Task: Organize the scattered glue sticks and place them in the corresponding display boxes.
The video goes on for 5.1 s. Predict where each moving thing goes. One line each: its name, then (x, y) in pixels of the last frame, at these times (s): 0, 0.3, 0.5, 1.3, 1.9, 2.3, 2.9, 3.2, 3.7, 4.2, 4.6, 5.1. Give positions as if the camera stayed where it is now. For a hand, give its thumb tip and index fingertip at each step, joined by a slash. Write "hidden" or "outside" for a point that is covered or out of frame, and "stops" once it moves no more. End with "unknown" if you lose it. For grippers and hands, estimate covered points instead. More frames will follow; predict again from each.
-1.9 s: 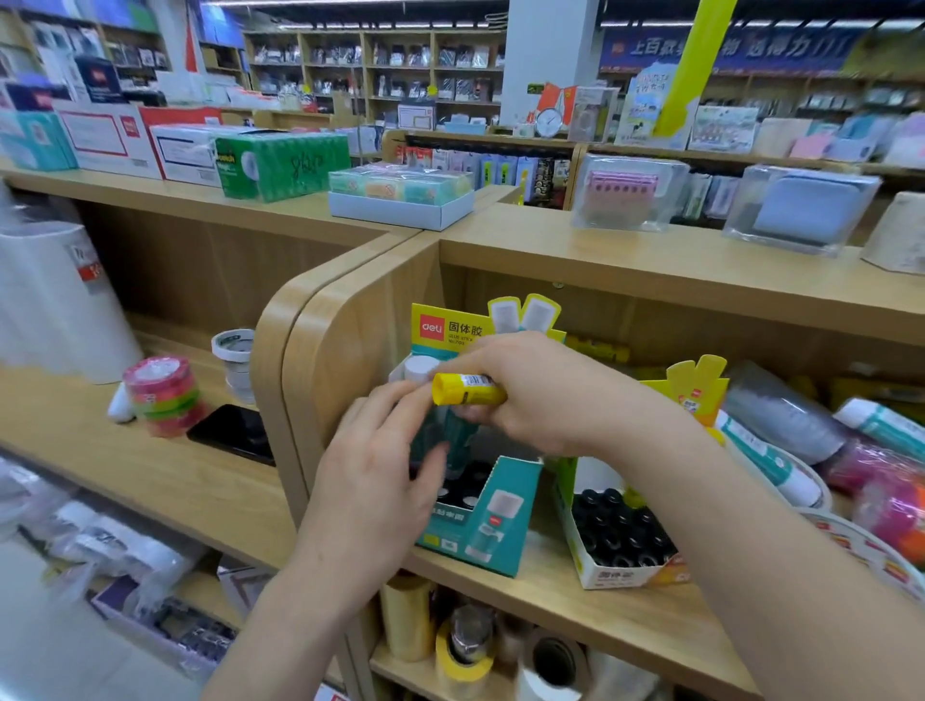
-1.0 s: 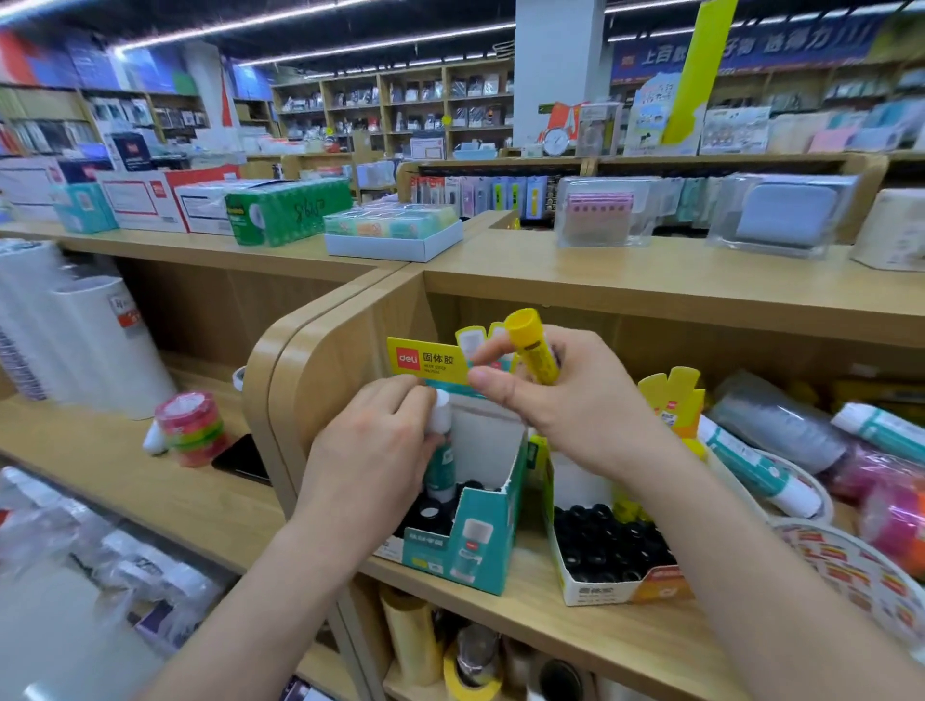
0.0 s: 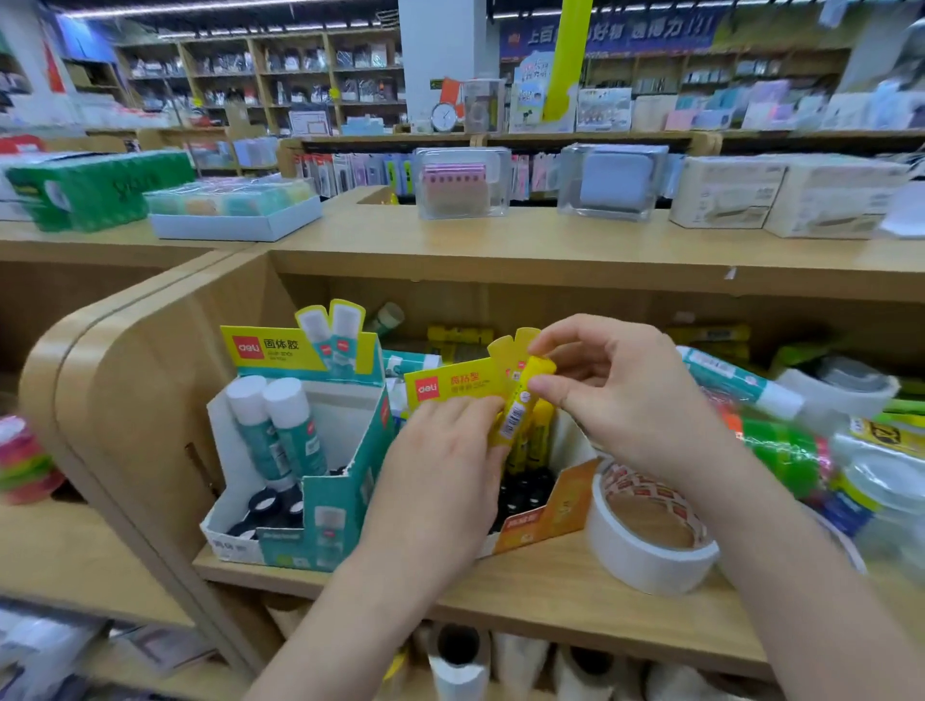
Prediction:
yellow glue stick: (522, 400) (554, 432) (552, 438) (551, 448) (620, 445) (680, 442) hidden hidden hidden hidden hidden hidden
yellow and orange display box: (513, 470) (516, 465) (515, 466) (493, 441) (459, 420) stops
left hand: (505, 453)/(504, 416) (519, 444)/(529, 399) (504, 446)/(524, 399) (575, 505)/(545, 431) (644, 476)/(607, 414) outside outside/(919, 396) outside/(921, 397) outside outside outside outside
right hand: (525, 385)/(525, 356) (546, 420)/(540, 396) (545, 427)/(537, 403) (573, 423)/(534, 411) outside outside outside outside outside outside outside outside

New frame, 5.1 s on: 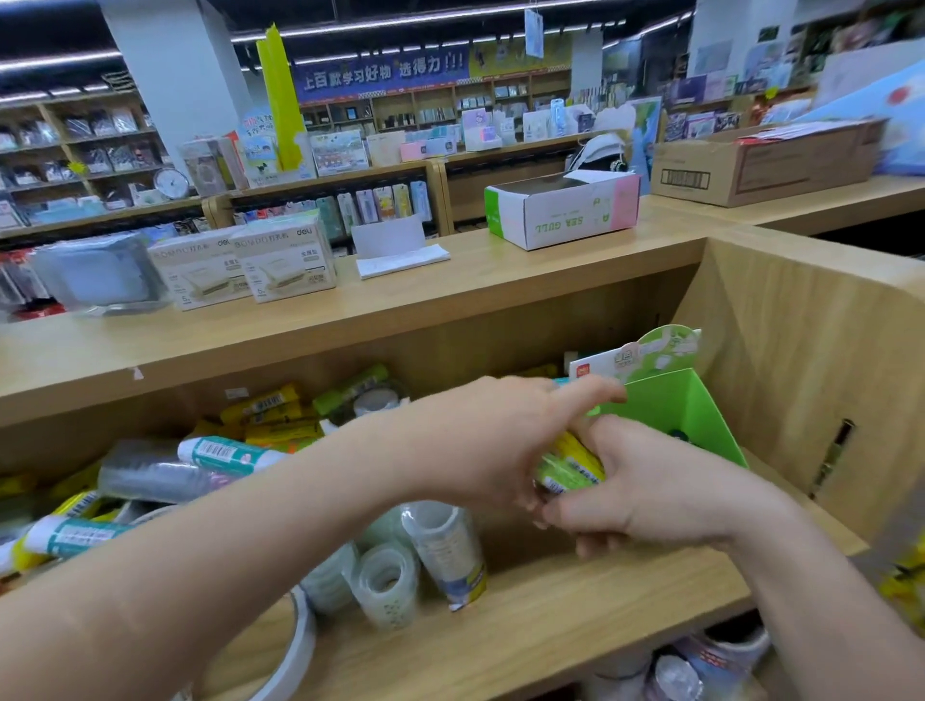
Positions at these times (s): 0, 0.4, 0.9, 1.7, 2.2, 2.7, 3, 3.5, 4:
yellow glue stick: (578, 455) (663, 414) (644, 413) (687, 390) (728, 388) (839, 556) (840, 586) (825, 434) (767, 416)
yellow glue stick: hidden hidden hidden (463, 373) (580, 537) (603, 677) (592, 614) (614, 381) (608, 405)
green glue stick: (564, 474) (638, 421) (617, 418) (665, 391) (720, 395) (816, 575) (825, 608) (825, 454) (761, 425)
green glue stick: (549, 484) hidden hidden (626, 406) (663, 385) (725, 528) (764, 618) (732, 501) (713, 428)
green glue stick: hidden (521, 437) (527, 427) (499, 341) (632, 477) (696, 629) (673, 585) (643, 492) (626, 440)
left hand: (555, 508)/(625, 381) (504, 429)/(501, 401) (532, 441)/(504, 424) (469, 367)/(450, 370) (660, 581)/(554, 534) outside/(679, 645) (668, 593)/(662, 564) (654, 394)/(621, 389) (617, 405)/(611, 402)
right hand: (547, 513)/(533, 485) (613, 466)/(608, 453) (583, 448)/(578, 425) (595, 412)/(598, 398) (607, 406)/(616, 387) (686, 543)/(692, 540) (705, 606)/(700, 582) (767, 471)/(735, 445) (706, 447)/(711, 432)

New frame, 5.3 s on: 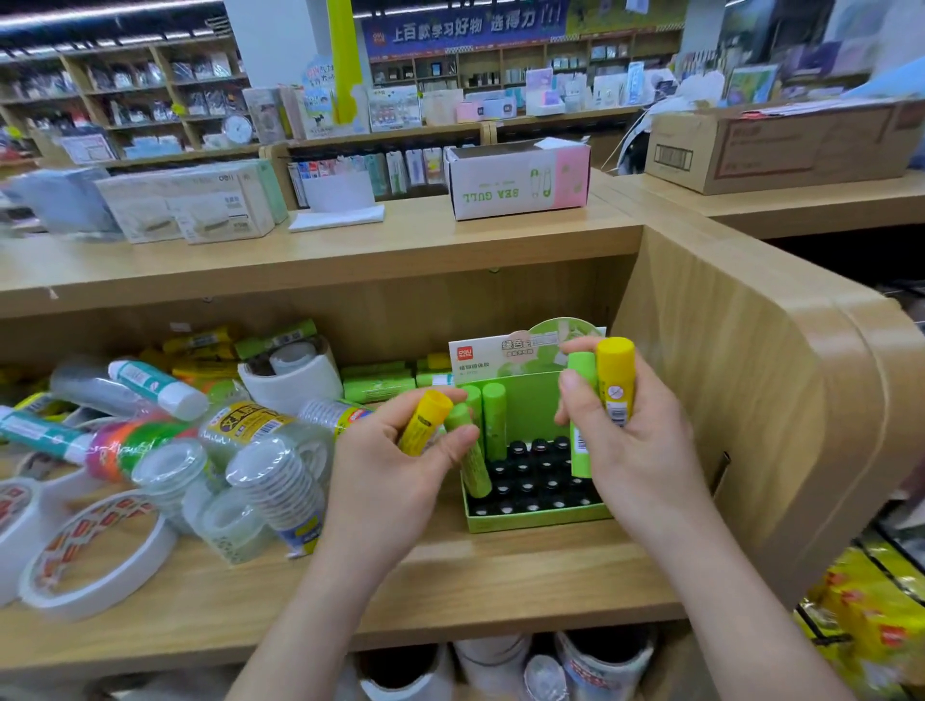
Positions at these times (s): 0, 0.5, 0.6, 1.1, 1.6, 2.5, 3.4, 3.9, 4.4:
yellow glue stick: (616, 382) (546, 390) (542, 400) (535, 394) (586, 399) (570, 396) (579, 391) (559, 399) (572, 402)
yellow glue stick: (423, 422) (437, 452) (437, 455) (441, 460) (424, 446) (523, 410) (465, 432) stops
green glue stick: (581, 413) (517, 420) (515, 428) (509, 426) (509, 416) stops
green glue stick: (470, 451) (467, 462) (466, 461) (468, 463) (462, 449) hidden (542, 397) (532, 417) (531, 413)
left hand: (478, 427)/(473, 401) (484, 444)/(470, 397) (484, 444)/(468, 393) (480, 456)/(474, 404) (474, 441)/(459, 389) (529, 415)/(542, 415) (493, 419)/(486, 381) (490, 422)/(482, 380) (490, 419)/(477, 365)
right hand: (565, 369)/(558, 361) (522, 401)/(523, 376) (521, 410)/(519, 383) (521, 399)/(515, 395) (541, 390)/(532, 377) (541, 399)/(539, 406) (544, 393)/(544, 355) (531, 400)/(533, 381) (535, 394)/(543, 363)

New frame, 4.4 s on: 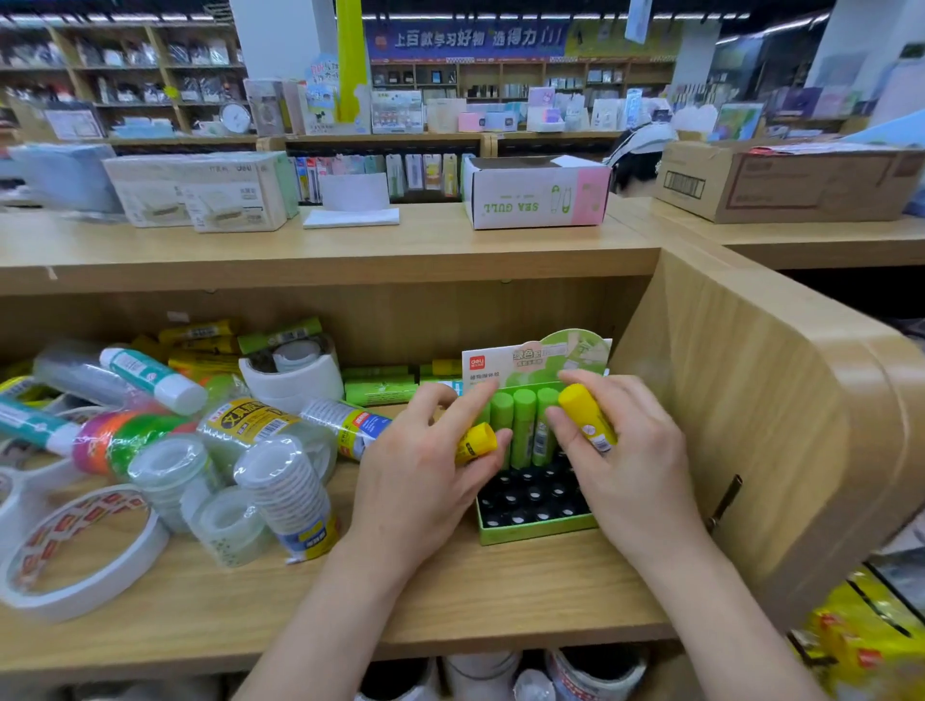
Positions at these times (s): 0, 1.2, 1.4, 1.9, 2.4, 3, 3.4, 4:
yellow glue stick: (587, 418) outside outside outside outside outside outside outside
yellow glue stick: (476, 442) outside outside outside outside outside outside outside
left hand: (505, 430)/(492, 375) outside outside outside outside outside outside outside
right hand: (551, 408)/(558, 377) outside outside outside outside outside outside outside

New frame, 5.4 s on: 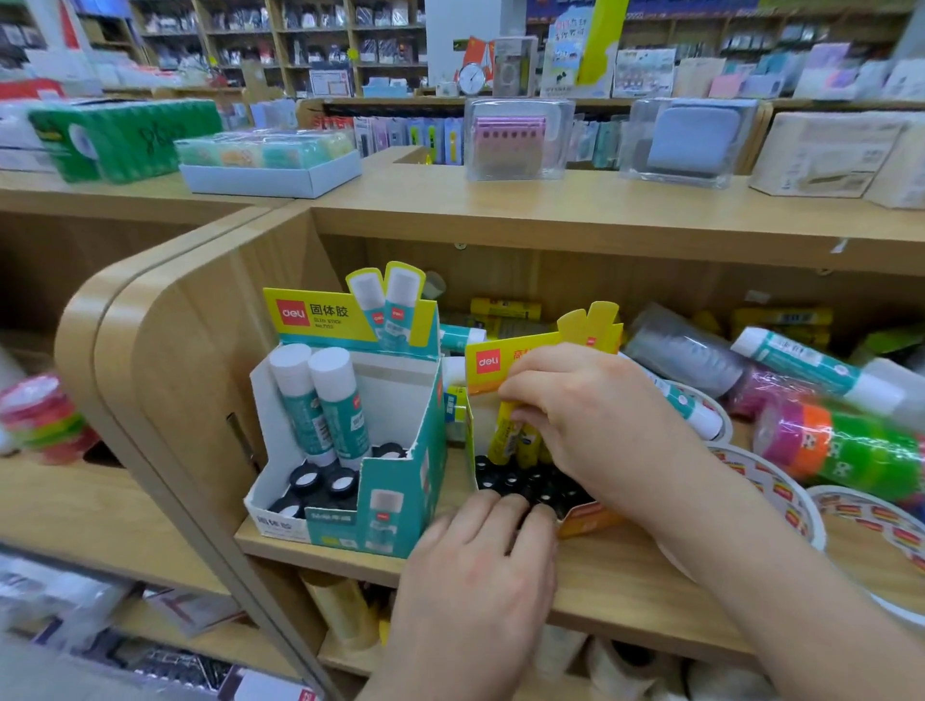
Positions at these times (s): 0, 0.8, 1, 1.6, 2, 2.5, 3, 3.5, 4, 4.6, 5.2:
teal glue stick with white cap: (682, 406) (682, 406) (682, 406) (670, 394) (661, 387) (783, 325) outside outside (557, 323) (429, 350) (353, 410)
teal glue stick with white cap: (815, 370) (815, 370) (815, 370) (815, 370) (815, 370) (815, 370) (842, 389) (849, 311) (317, 466) (281, 455) (271, 434)
left hand: (544, 540)/(546, 520) (545, 534)/(541, 505) (544, 520)/(532, 459) (534, 532)/(538, 507) (631, 487)/(648, 456) (679, 303)/(690, 290) (828, 386)/(841, 373) (884, 313)/(922, 232) (346, 436)/(354, 388) (346, 382)/(345, 370) (303, 436)/(298, 348)
right hand: (532, 421)/(509, 409) (527, 412)/(505, 407) (525, 419)/(498, 412) (631, 408)/(598, 369) (679, 377)/(664, 336) (733, 351)/(763, 335) outside outside (581, 320)/(576, 286) (470, 340)/(457, 308) (356, 378)/(359, 361)

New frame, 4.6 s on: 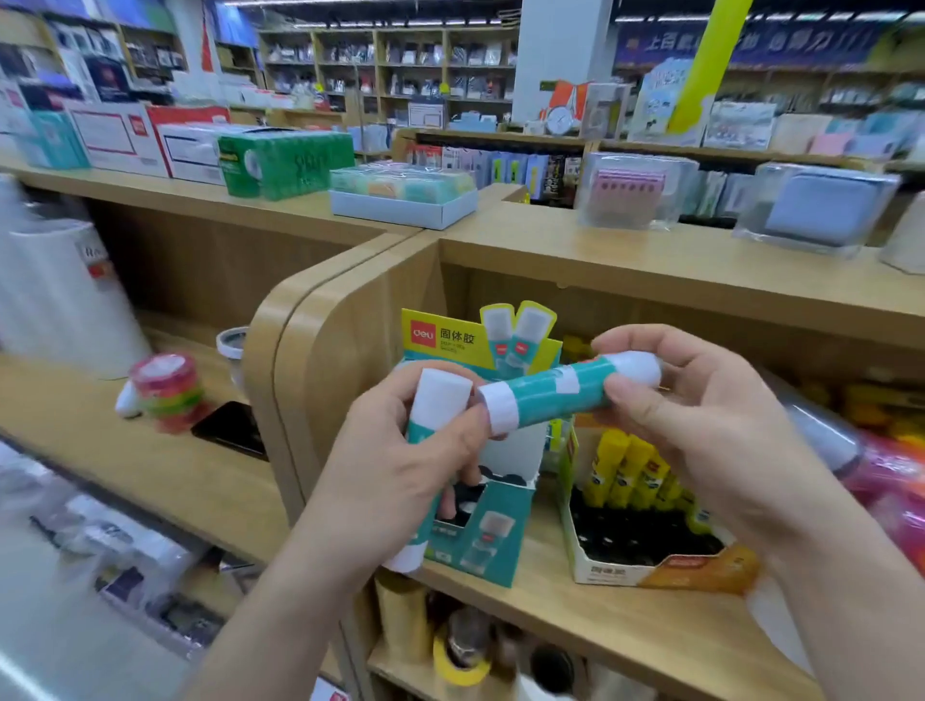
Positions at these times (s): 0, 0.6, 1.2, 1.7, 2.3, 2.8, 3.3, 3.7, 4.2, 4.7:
teal glue stick with white cap: (569, 390) (478, 432) (476, 448) (488, 438) stops
teal glue stick with white cap: (425, 465) (408, 445) (442, 425) (470, 354) (511, 363) (574, 362) (529, 430) (530, 430) (525, 439) (529, 416)
left hand: (495, 409)/(485, 396) (435, 450)/(437, 368) (452, 440)/(456, 391) (496, 351)/(469, 297) (502, 355)/(492, 329) (489, 422)/(508, 378) (486, 414)/(502, 385) (497, 427)/(517, 379) (477, 414)/(514, 385) (563, 510)/(556, 491)
right hand: (609, 386)/(593, 353) (480, 403)/(483, 387) (509, 393)/(478, 401) (503, 420)/(499, 375) (514, 406)/(515, 356) (585, 353)/(595, 300) (517, 412)/(515, 380) (509, 392)/(522, 374) (544, 400)/(513, 406) (564, 475)/(532, 404)

